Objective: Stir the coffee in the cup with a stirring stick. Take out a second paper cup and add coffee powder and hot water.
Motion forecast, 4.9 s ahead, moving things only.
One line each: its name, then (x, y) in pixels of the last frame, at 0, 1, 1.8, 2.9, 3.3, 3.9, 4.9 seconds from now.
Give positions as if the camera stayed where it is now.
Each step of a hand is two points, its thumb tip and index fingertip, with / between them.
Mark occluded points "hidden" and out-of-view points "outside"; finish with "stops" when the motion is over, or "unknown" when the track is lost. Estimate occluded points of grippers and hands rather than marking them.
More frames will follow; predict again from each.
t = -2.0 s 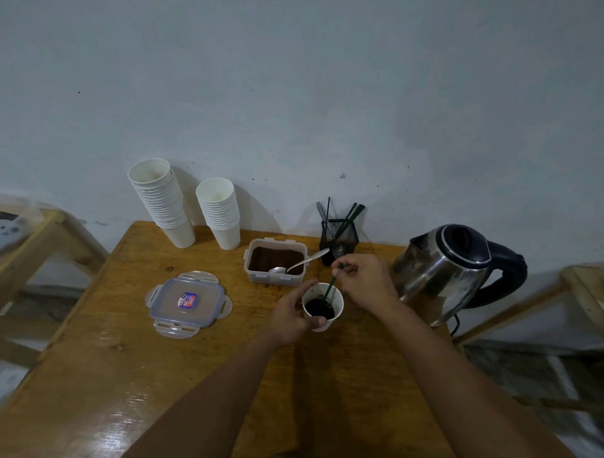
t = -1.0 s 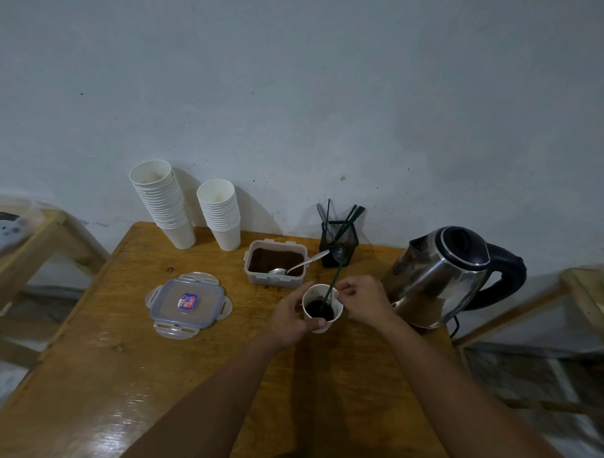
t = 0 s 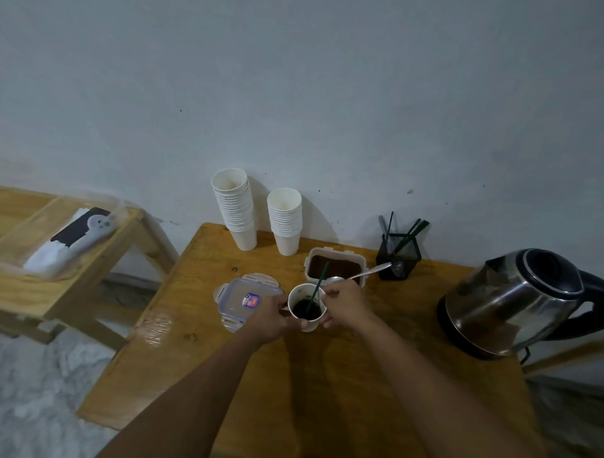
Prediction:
white paper cup: (284, 201) (282, 200) (284, 196) (294, 178) (283, 180) (277, 200) (282, 201)
white paper cup: (229, 182) (229, 182) (229, 182) (229, 182) (229, 182) (229, 182) (245, 159)
left hand: (310, 322)/(303, 302) (281, 236)/(265, 215) (294, 228)/(278, 204) (274, 239)/(267, 236) (255, 239)/(242, 230) (247, 214)/(216, 197) (244, 230)/(230, 226)
right hand: (324, 296)/(322, 288) (290, 210)/(290, 200) (287, 202)/(285, 199) (295, 184)/(296, 181) (280, 191)/(279, 190) (264, 198)/(268, 187) (250, 161)/(250, 154)

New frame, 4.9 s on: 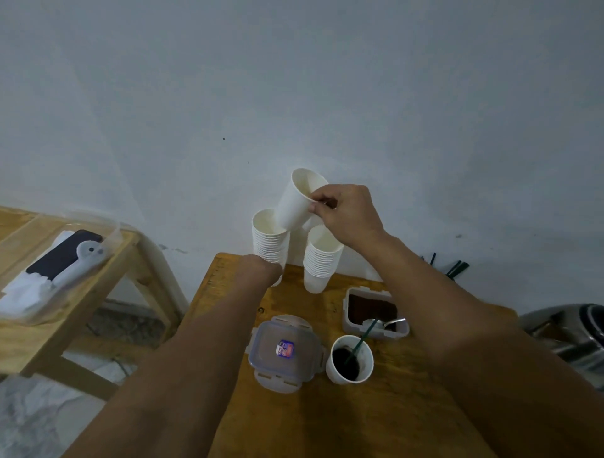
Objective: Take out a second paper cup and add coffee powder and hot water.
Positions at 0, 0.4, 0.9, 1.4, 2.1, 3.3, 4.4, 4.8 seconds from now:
white paper cup: (300, 198) (394, 241) (443, 346) (440, 381) stops
metal spoon: (393, 322) (393, 322) (393, 322) (393, 322) (423, 325) (425, 312) (448, 314) (466, 317)
left hand: (284, 271)/(264, 265) (350, 278)/(341, 275) (419, 317)/(417, 313) (419, 342)/(409, 323) (380, 324)/(367, 302) (361, 307)/(368, 309) (399, 350)/(408, 345) (454, 419)/(429, 353)
right hand: (312, 204)/(310, 195) (410, 250)/(407, 239) (458, 362)/(453, 353) (468, 400)/(451, 385) (424, 319)/(427, 319) (437, 302)/(438, 302) (468, 312)/(466, 309) (492, 316)/(489, 314)

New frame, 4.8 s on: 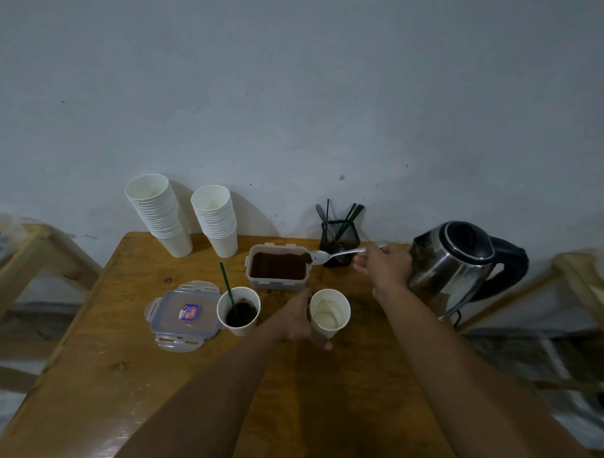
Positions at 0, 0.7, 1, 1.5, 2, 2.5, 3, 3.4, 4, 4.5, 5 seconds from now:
white paper cup: (329, 313) (333, 314) (332, 314) (323, 309) (323, 309) (329, 309) (347, 311) stops
metal spoon: (343, 252) (348, 303) (345, 305) (343, 249) (310, 261) (301, 255) stops
steel electric kettle with black handle: (455, 266) (455, 266) (455, 266) (455, 266) (455, 266) (455, 266) (455, 266) (443, 273) (433, 272) (414, 279) (414, 281)
left hand: (331, 345)/(322, 293) (341, 340)/(329, 299) (343, 339)/(329, 298) (334, 334)/(317, 294) (334, 332)/(318, 292) (338, 334)/(324, 293) (356, 337)/(342, 296) stops
right hand: (371, 248)/(370, 248) (358, 293)/(357, 293) (351, 302)/(348, 301) (369, 240)/(367, 240) (332, 259)/(327, 247) (377, 276)/(373, 272) (482, 273)/(464, 283) (492, 231)/(472, 244) (451, 234)/(453, 237) (408, 249)/(421, 236) (408, 249)/(420, 235)

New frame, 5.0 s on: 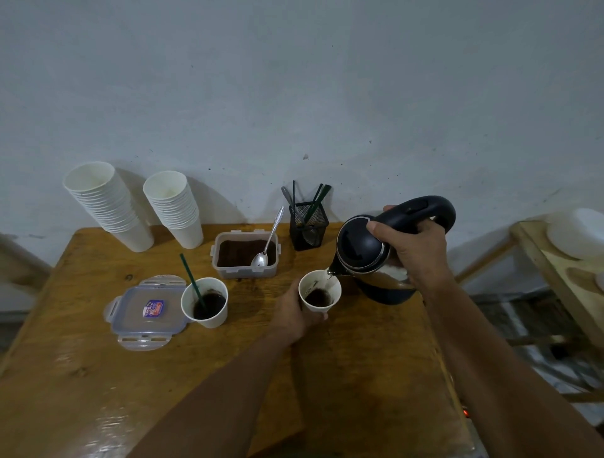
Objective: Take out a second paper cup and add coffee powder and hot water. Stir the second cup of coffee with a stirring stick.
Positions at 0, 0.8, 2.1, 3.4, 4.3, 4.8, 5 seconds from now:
white paper cup: (320, 291) (320, 291) (318, 291) (300, 292) stops
steel electric kettle with black handle: (379, 256) (387, 253) (410, 246) (418, 242) stops
dark green stirring stick: hidden hidden hidden hidden (301, 190) (308, 263) (305, 273)
left hand: (328, 315)/(312, 278) (328, 315)/(312, 278) (329, 317)/(309, 280) (314, 313)/(293, 278) (315, 310)/(291, 273) (309, 305)/(286, 268) (309, 304)/(286, 268)
right hand: (372, 225)/(384, 210) (384, 220)/(395, 208) (448, 206)/(440, 211) (321, 214)/(320, 215) (301, 170)/(301, 173) (309, 251)/(311, 247) (306, 265)/(309, 261)

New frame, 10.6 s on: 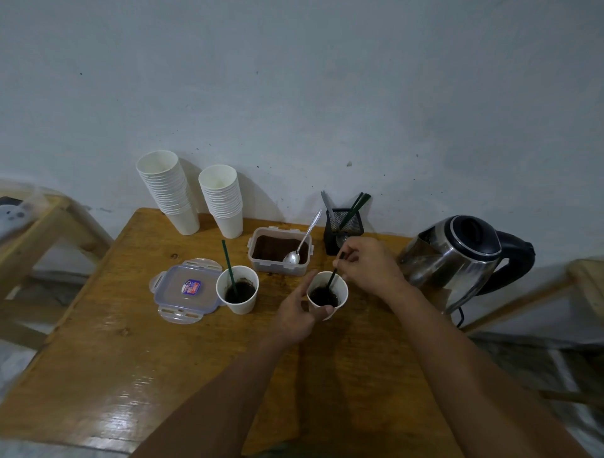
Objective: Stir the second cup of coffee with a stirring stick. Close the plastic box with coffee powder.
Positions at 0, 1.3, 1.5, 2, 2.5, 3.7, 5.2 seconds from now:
white paper cup: (327, 293) (327, 293) (327, 293) (327, 293) (326, 294) (303, 300) (289, 298)
left hand: (330, 306)/(315, 269) (330, 307)/(315, 269) (330, 307)/(315, 269) (331, 306)/(315, 269) (331, 307)/(314, 274) (306, 316)/(296, 292) (146, 289)/(144, 292)
right hand: (336, 261)/(338, 260) (335, 265)/(338, 264) (335, 266)/(337, 264) (335, 265)/(337, 263) (335, 281)/(341, 279) (323, 299)/(320, 287) (175, 283)/(182, 286)

